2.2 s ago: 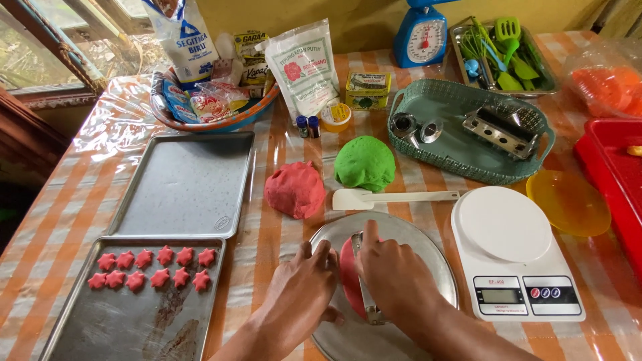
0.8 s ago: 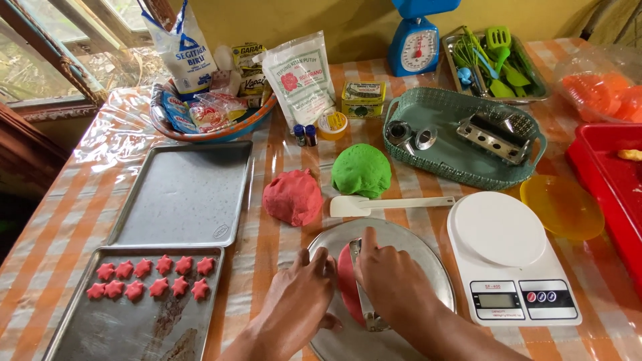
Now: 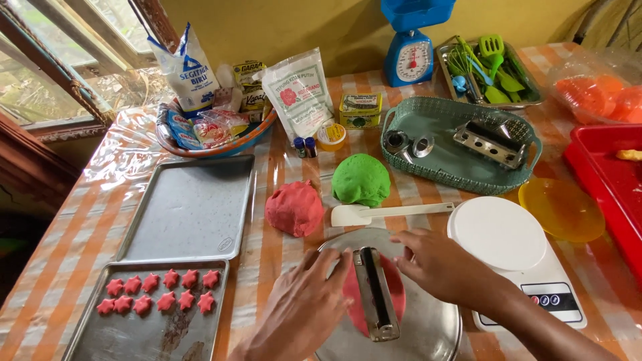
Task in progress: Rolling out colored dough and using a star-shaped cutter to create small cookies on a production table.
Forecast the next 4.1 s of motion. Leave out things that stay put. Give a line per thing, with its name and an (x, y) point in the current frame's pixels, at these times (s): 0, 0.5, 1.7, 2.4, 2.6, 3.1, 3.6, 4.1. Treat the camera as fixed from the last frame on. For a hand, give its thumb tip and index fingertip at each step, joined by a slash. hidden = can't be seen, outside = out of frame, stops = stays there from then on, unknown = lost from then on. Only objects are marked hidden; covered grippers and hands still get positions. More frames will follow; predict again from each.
small piece of red dough: (389, 292) (393, 292) (397, 291) (404, 291) (403, 290) (406, 294) (406, 292) (351, 293)
left hand: (352, 307)/(351, 253) (394, 332)/(376, 269) (395, 331)/(380, 265) (395, 332)/(377, 270) (394, 333)/(378, 265) (396, 332)/(376, 268) (393, 345)/(380, 281) outside
right hand: (397, 261)/(389, 241) (383, 278)/(382, 269) (400, 287)/(389, 280) (410, 307)/(413, 298) (410, 323)/(404, 325) (420, 345)/(408, 346) (421, 328)/(451, 332) (362, 301)/(355, 250)

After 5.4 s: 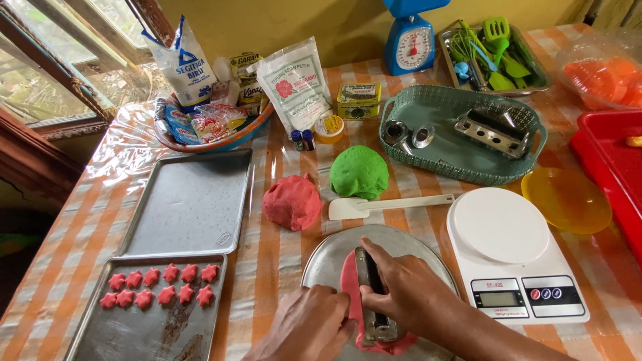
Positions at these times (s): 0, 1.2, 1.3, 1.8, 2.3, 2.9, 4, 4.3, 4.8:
small piece of red dough: (352, 294) (350, 288) (351, 288) (349, 280) (350, 271) (347, 267) (348, 241) (361, 233) (402, 275)
left hand: (346, 321)/(333, 324) (343, 309)/(332, 302) (352, 326)/(341, 292) (319, 308)/(328, 299) (338, 298)/(342, 281) (351, 279)/(341, 261) (345, 238)/(339, 241) (366, 231)/(360, 229) (359, 237)/(368, 228)
right hand: (359, 294)/(360, 235) (358, 294)/(359, 235) (358, 293)/(358, 235) (358, 293)/(359, 237) (361, 290)/(359, 234) (360, 289)/(360, 235) (361, 290)/(356, 236) (364, 270)/(369, 214) (382, 234)/(388, 241)

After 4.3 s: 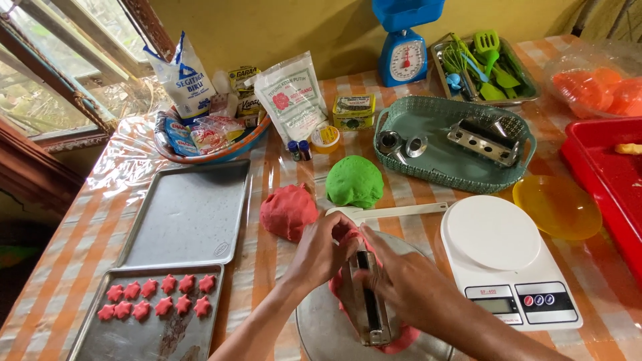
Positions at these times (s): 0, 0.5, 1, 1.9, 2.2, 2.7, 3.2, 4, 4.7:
small piece of red dough: (355, 241) (395, 282) (390, 346) (391, 345) (395, 337) (407, 250) (415, 226) (402, 213) (411, 209)
left hand: (360, 239)/(354, 237) (353, 245)/(361, 235) (374, 354)/(380, 347) (356, 353)/(338, 357) (372, 339)/(375, 334) (410, 254)/(388, 206) (410, 272)/(408, 252) (349, 288)/(347, 267) (339, 326)/(335, 284)
right hand: (358, 277)/(363, 222) (376, 241)/(381, 248) (409, 352)/(411, 356) (432, 343)/(405, 327) (403, 334)/(404, 326) (424, 213)/(371, 194) (400, 209)/(386, 206) (402, 222)/(390, 190) (359, 288)/(350, 245)

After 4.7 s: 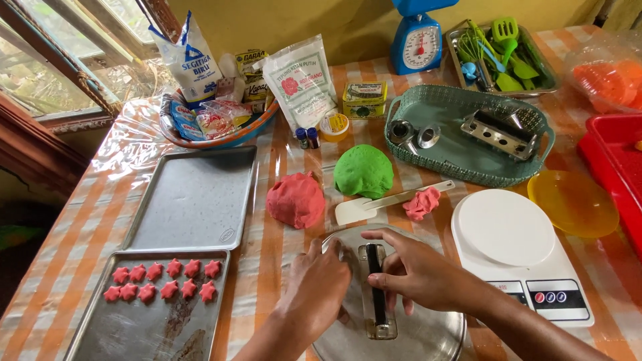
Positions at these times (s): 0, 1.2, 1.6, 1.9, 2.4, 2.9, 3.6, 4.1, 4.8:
metal cookie cutter with black handle: (377, 291) (378, 289) (381, 285) (390, 274) (419, 271) (413, 277) (472, 144) (477, 156) (477, 156)
left hand: (345, 317)/(341, 275) (343, 320)/(343, 272) (347, 323)/(344, 271) (347, 324)/(343, 271) (343, 321)/(343, 262) (344, 322)/(336, 286) (356, 265)/(356, 250) (334, 307)/(345, 238) (330, 305)/(344, 245)
right hand: (367, 280)/(358, 237) (370, 276)/(360, 243) (373, 272)/(363, 240) (384, 257)/(369, 228) (403, 262)/(394, 230) (397, 276)/(392, 228) (481, 152)/(469, 135) (389, 242)/(385, 231) (377, 266)/(374, 262)

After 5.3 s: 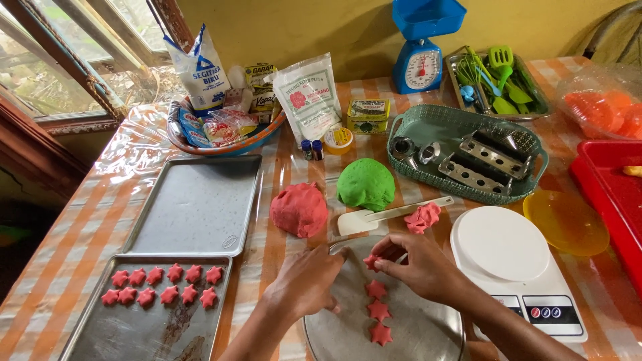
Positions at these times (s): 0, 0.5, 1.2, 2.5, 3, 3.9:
red star cookie: (372, 262) (372, 243) (236, 278) (200, 322) stops
left hand: (337, 316)/(340, 264) (377, 248)/(374, 247) (240, 280)/(237, 281) (297, 280)/(294, 275) (346, 272)/(351, 279) (346, 273)/(358, 270)
right hand: (372, 266)/(371, 259) (377, 251)/(372, 246) (338, 269)/(330, 270) (395, 259)/(390, 257) (382, 296)/(379, 283) (373, 297)/(373, 290)

